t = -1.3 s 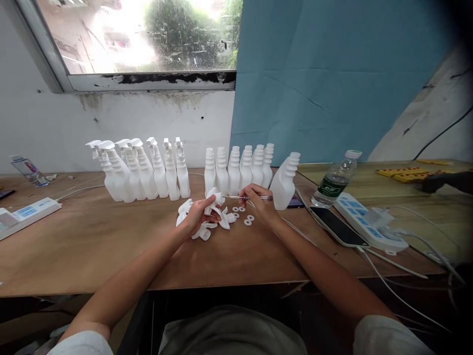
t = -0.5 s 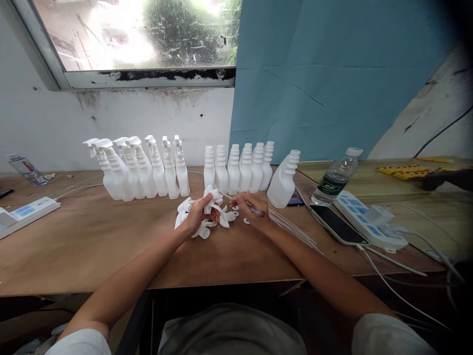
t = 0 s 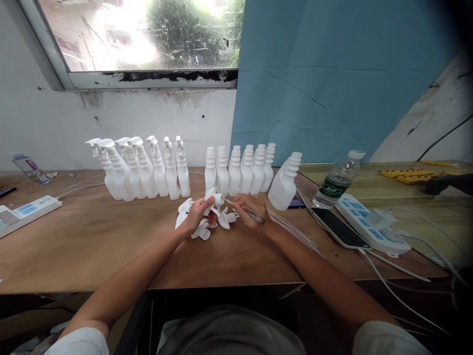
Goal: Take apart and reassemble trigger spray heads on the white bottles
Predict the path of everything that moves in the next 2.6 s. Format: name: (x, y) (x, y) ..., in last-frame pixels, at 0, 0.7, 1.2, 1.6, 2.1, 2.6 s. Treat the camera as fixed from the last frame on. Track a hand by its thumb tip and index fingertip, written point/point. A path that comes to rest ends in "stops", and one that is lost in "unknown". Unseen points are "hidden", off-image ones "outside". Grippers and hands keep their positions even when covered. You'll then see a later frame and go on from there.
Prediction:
small screwdriver: (246, 210) (253, 201) (246, 200) (244, 199) (245, 203) (239, 213)
right hand: (236, 206)/(235, 211) (240, 198)/(245, 205) (236, 194)/(242, 202) (237, 193)/(243, 201) (235, 197)/(233, 201) (228, 210)/(221, 206)

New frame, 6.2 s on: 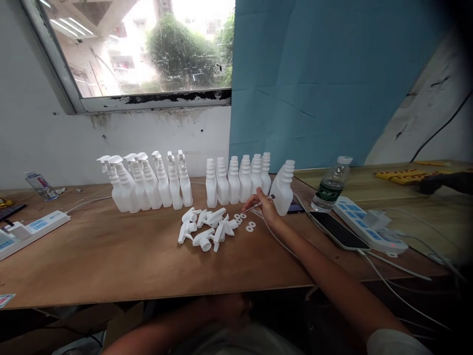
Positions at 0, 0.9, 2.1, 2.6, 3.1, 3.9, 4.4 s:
small screwdriver: (265, 200) (261, 202) (259, 149) (258, 150) (243, 154) (279, 148) (322, 141)
white plastic bottle: (186, 188) (187, 190) (224, 188) (221, 187) (211, 186) (207, 193) (192, 181)
white trigger spray head: (181, 158) (184, 158) (239, 137) (243, 136) (235, 149) (253, 150) (372, 93)
left hand: (257, 327)/(248, 320) (194, 160)/(191, 158) (223, 167)/(218, 155) (226, 186)/(220, 182) (214, 189)/(214, 176) (203, 196)/(214, 186) (198, 180)/(198, 168)
right hand: (259, 188)/(248, 207) (256, 191)/(245, 211) (234, 149)/(237, 146) (237, 148)/(236, 145) (226, 161)/(230, 155) (246, 159)/(229, 151) (361, 102)/(336, 98)

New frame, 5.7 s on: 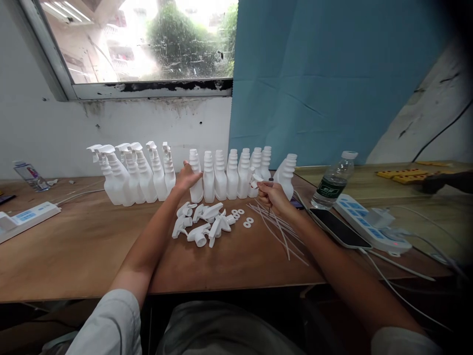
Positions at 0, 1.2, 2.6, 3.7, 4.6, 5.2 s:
small screwdriver: hidden hidden (256, 199) (249, 201) (239, 213) (246, 208)
white trigger spray head: (256, 183) (252, 188) (214, 197) (215, 198) (213, 198) (209, 193)
left hand: (204, 174)/(191, 164) (204, 166)/(191, 168) (212, 188)/(217, 196) (219, 191)/(214, 197) (213, 188)/(213, 204) (213, 187)/(209, 194)
right hand: (254, 184)/(261, 188) (251, 188)/(253, 192) (266, 179)/(248, 195) (244, 196)/(238, 201) (233, 217)/(221, 205) (240, 207)/(229, 202)

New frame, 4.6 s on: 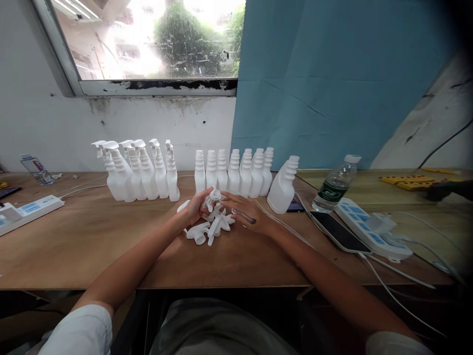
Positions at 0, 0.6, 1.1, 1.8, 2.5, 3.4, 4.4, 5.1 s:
small screwdriver: (239, 213) (246, 207) (261, 200) (266, 192) (264, 192) (267, 191) hidden hidden
white trigger spray head: (214, 197) (210, 192) (200, 205) (197, 209) stops
white plastic bottle: (172, 180) (172, 180) (172, 180) (172, 180) (172, 177) (192, 183) (229, 190) (227, 192)
white trigger spray head: (169, 147) (169, 147) (169, 147) (169, 147) (170, 146) (177, 218) (272, 180) (275, 182)
left hand: (214, 187)/(214, 203) (215, 186)/(210, 193) (204, 194)/(193, 199) (201, 201)/(189, 205) (181, 184)/(168, 174) (189, 183)/(186, 173) (214, 202)/(217, 188) (212, 202)/(216, 188)
right hand: (233, 216)/(221, 204) (240, 207)/(230, 201) (253, 192)/(243, 203) (258, 181)/(255, 202) (256, 183)/(253, 204) (258, 182)/(252, 192) (262, 186)/(263, 184) (261, 188)/(260, 181)

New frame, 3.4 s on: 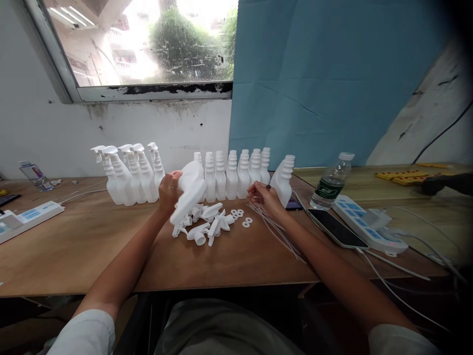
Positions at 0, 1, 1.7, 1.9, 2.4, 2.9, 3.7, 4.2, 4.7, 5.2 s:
white plastic bottle: (191, 184) (227, 191) (225, 193) (225, 192) (225, 193) (220, 194) (175, 166) (185, 178) stops
white trigger spray head: (177, 220) (268, 180) (271, 182) (269, 180) (269, 183) (275, 188) (283, 168) (267, 175) (261, 176) (257, 181)
thin translucent dip tube: hidden hidden hidden hidden hidden hidden (269, 226) (270, 231) (252, 220) (269, 229)
left hand: (188, 185)/(184, 175) (213, 203)/(215, 189) (211, 203)/(214, 189) (211, 202)/(213, 189) (210, 204)/(212, 189) (200, 201)/(204, 187) (167, 175)/(161, 169) (186, 187)/(179, 186) (194, 194)/(181, 187) (186, 182)/(178, 182)
right hand: (255, 182)/(250, 192) (259, 186)/(260, 184) (259, 187)/(257, 181) (258, 188)/(257, 178) (255, 189)/(255, 180) (263, 192)/(265, 182) (283, 171)/(270, 173) (269, 175)/(259, 179) (259, 181)/(256, 181) (257, 182)/(253, 186)

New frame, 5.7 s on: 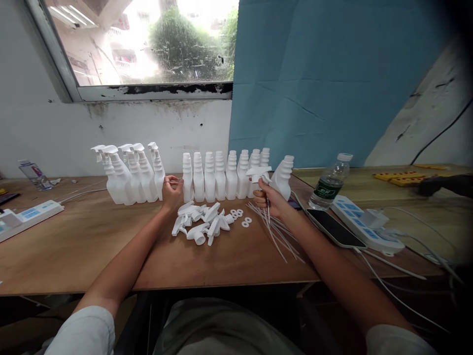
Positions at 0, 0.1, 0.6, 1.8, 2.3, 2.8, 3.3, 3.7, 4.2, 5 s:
small screwdriver: hidden hidden hidden (252, 203) (244, 204) (235, 211) (234, 210) (242, 204) (233, 216) (247, 204)
white trigger spray head: (259, 175) (259, 174) (252, 184) (210, 195) (208, 197) (205, 192) (206, 191) (209, 195) (209, 200) (199, 196)
thin translucent dip tube: (271, 230) (271, 229) (271, 226) (272, 243) stops
left hand: (183, 180)/(176, 180) (182, 180)/(176, 180) (185, 180)/(184, 180) (209, 193)/(214, 195) (210, 189)/(208, 196) (212, 190)/(206, 191) (212, 191)/(207, 187) (217, 197)/(212, 195) (213, 192)/(211, 201) (206, 188)/(200, 189)
right hand: (257, 178)/(261, 189) (256, 179)/(262, 188) (252, 187)/(254, 193) (249, 197)/(241, 202) (241, 204)/(234, 202) (233, 212)/(227, 212) (231, 211)/(229, 214) (236, 202)/(234, 208) (227, 220)/(218, 212) (240, 204)/(230, 201)

